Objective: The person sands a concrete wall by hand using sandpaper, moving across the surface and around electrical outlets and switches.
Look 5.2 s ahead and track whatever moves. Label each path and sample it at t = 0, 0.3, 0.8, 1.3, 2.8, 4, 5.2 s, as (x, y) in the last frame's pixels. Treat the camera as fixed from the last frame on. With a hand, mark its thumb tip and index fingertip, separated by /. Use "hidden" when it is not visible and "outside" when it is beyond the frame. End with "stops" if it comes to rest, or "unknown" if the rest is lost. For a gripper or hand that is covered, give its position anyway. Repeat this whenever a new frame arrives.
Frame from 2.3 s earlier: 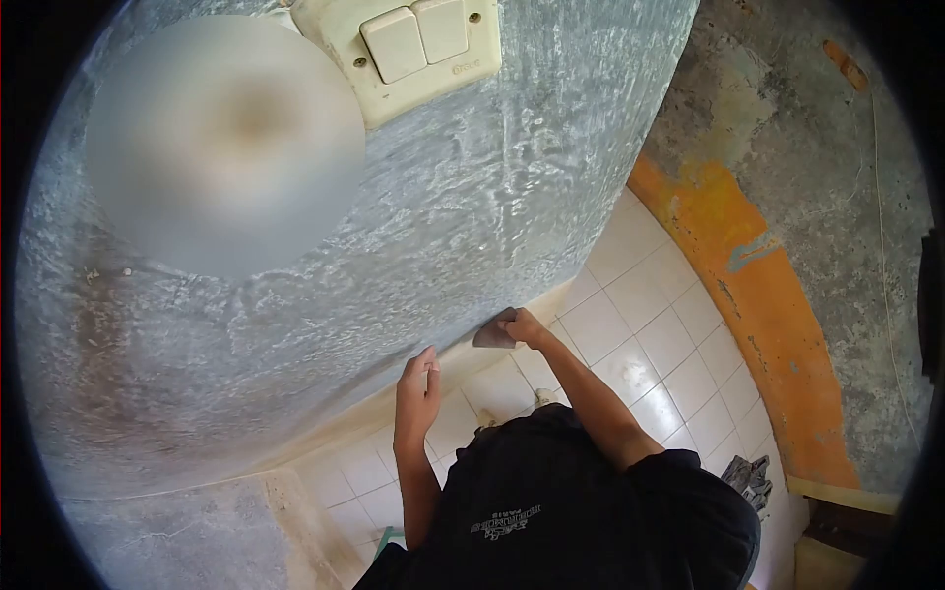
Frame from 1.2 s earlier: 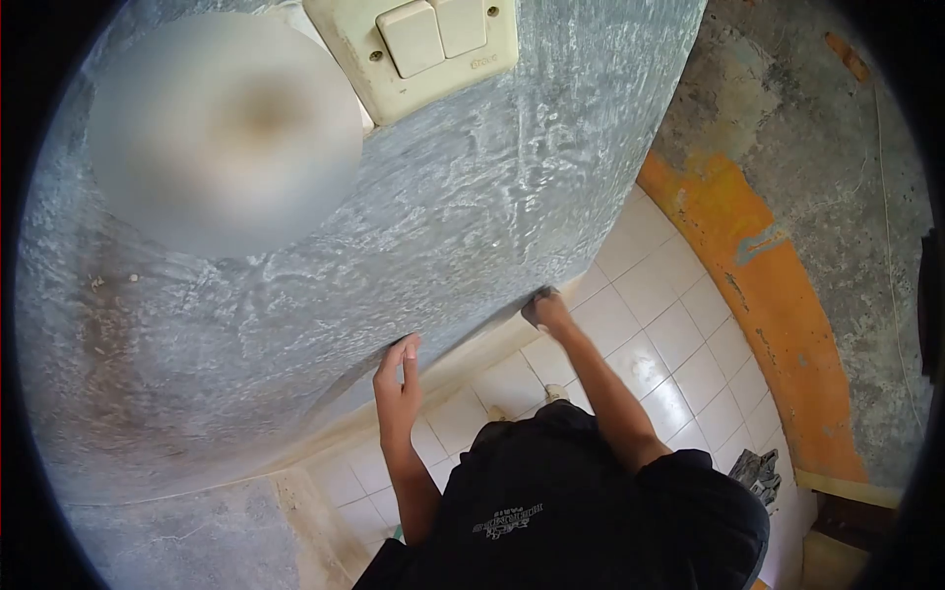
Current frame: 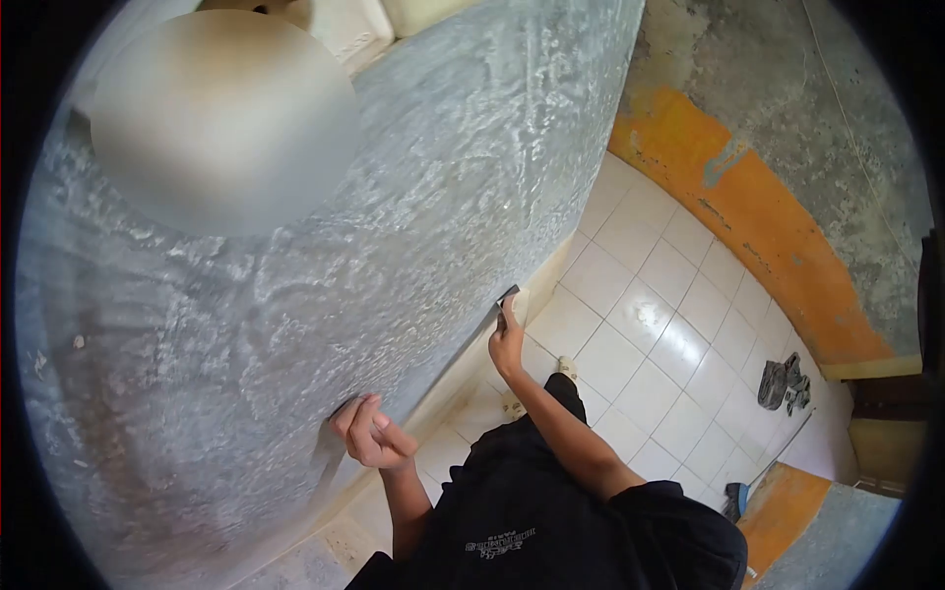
folded sheet of sandpaper: (506, 305) (526, 278) (501, 313) (527, 282) (485, 331) (573, 232) (586, 177)
left hand: (375, 415)/(370, 396) (371, 412)/(366, 396) (369, 409)/(363, 391) (371, 409)/(365, 394) (368, 424)/(364, 404) (388, 384)/(378, 366) (449, 314)/(441, 300)
right hand: (505, 325)/(507, 291) (517, 299)/(526, 265) (500, 328)/(503, 297) (521, 299)/(527, 271) (486, 355)/(483, 317) (564, 249)/(567, 222) (587, 211)/(575, 166)

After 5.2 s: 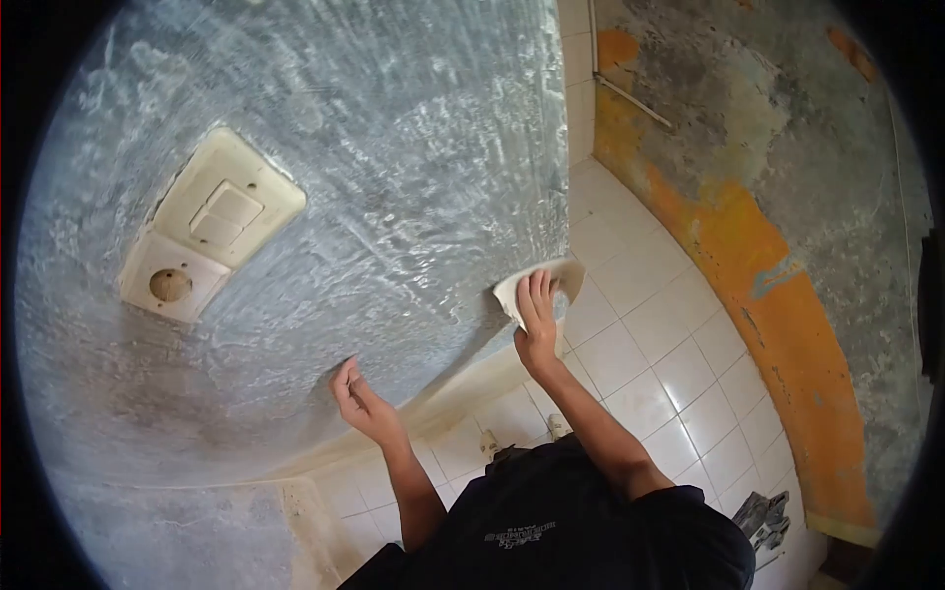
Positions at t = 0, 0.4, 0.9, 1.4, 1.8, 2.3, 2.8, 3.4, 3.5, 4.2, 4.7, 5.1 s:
folded sheet of sandpaper: (537, 288) (488, 249) (495, 246) (452, 253) (531, 262) (293, 307) (224, 388) (404, 367) (376, 363) (443, 367) (383, 397) (395, 321)
left hand: (352, 374)/(354, 362) (356, 403)/(356, 390) (372, 412)/(372, 399) (368, 403)/(340, 397) (373, 435)/(353, 426) (326, 442)/(325, 431) (302, 459)/(300, 449) (286, 490)/(279, 481) (281, 485)/(271, 475) (265, 488)/(258, 478) (250, 464)/(230, 459) (260, 466)/(241, 458)
right hand: (534, 319)/(521, 278) (483, 279)/(468, 241) (491, 277)/(470, 238) (458, 289)/(424, 247) (498, 286)/(522, 247) (308, 352)/(264, 312) (255, 401)/(211, 399) (415, 383)/(389, 362) (384, 382)/(357, 356) (427, 375)/(446, 354) (390, 411)/(371, 392) (369, 340)/(404, 296)

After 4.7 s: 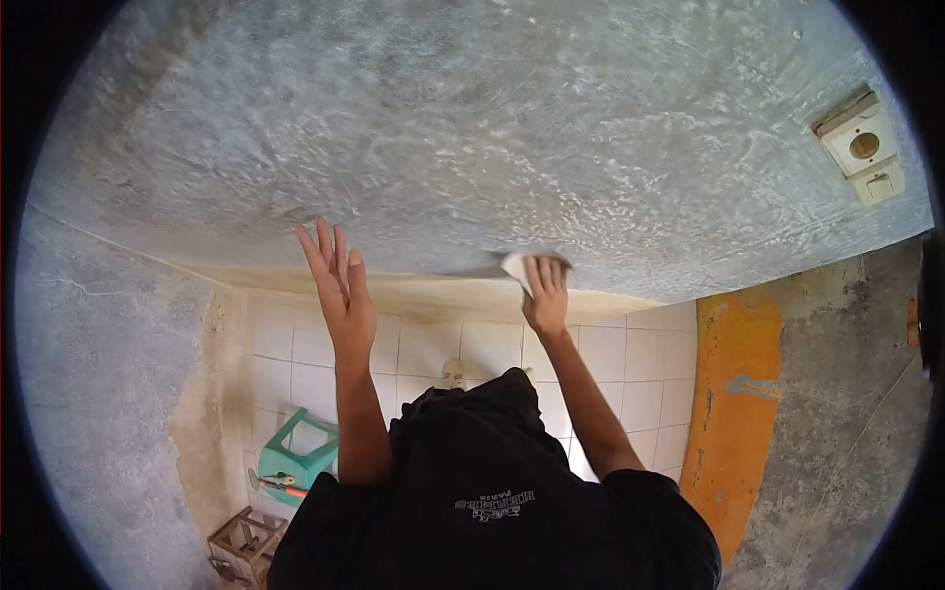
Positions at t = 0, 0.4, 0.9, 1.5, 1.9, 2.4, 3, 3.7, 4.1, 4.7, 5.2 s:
folded sheet of sandpaper: (536, 270) (734, 243) (516, 273) (756, 206) (453, 94) (525, 277) (334, 18) (614, 178) (164, 37) (502, 226) (257, 131)
left hand: (352, 254)/(302, 226) (348, 264)/(309, 235) (373, 284)/(348, 250) (436, 280)/(423, 248) (477, 299)/(477, 279) (359, 311)/(359, 294) (227, 241)/(236, 235) (215, 272)/(223, 263) (153, 224)/(138, 202) (181, 209)/(158, 198) (158, 197)/(157, 186)
right hand: (527, 288)/(528, 256) (705, 236)/(734, 230) (520, 304)/(502, 262) (714, 205)/(754, 180) (470, 160)/(412, 80) (516, 293)/(517, 267) (309, 105)/(306, 42) (572, 172)/(622, 178) (172, 78)/(133, 40) (463, 238)/(490, 208) unknown

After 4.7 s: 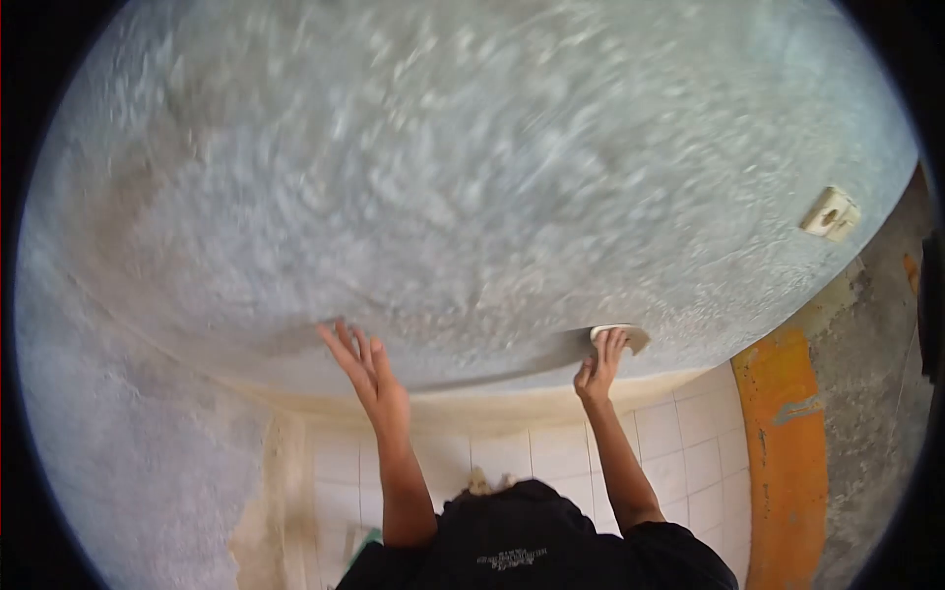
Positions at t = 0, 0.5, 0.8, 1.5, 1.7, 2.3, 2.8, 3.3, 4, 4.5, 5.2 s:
folded sheet of sandpaper: (617, 339) (495, 285) (322, 214) (791, 189) outside (673, 287) hidden (577, 208) (570, 227) (440, 0) (789, 185)
left hand: (373, 343)/(323, 328) (356, 329)/(323, 315) (327, 338)/(318, 313) (347, 343)/(326, 313) (343, 340)/(326, 314) (340, 344)/(320, 325) (343, 323)/(322, 320) (328, 354)/(316, 325) (338, 346)/(320, 322) (372, 353)/(343, 321) (365, 339)/(332, 319)

